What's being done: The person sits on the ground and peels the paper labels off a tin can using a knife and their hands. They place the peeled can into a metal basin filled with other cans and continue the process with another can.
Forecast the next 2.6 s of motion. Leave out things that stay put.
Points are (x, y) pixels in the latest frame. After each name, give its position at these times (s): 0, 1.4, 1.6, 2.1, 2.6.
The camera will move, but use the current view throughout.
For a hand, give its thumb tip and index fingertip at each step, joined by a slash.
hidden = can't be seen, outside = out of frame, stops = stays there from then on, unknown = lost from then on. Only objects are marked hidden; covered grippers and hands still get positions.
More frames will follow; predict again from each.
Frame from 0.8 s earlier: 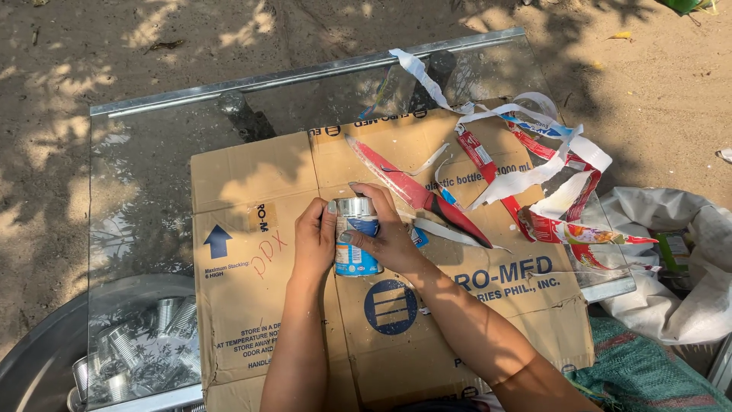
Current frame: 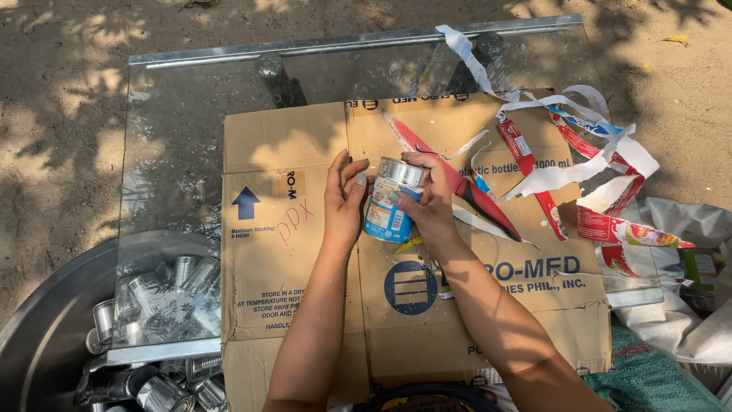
tin can with blue label: (395, 201) (370, 183) (365, 182) (370, 183) (384, 181)
left hand: (360, 177)/(347, 153) (344, 186)/(365, 172) (339, 179)/(367, 163) (363, 195)/(363, 166) (368, 191)/(366, 159)
right hand: (391, 191)/(411, 161) (386, 207)/(402, 190) (391, 213)/(401, 187) (412, 182)/(415, 177) (414, 172)/(411, 167)

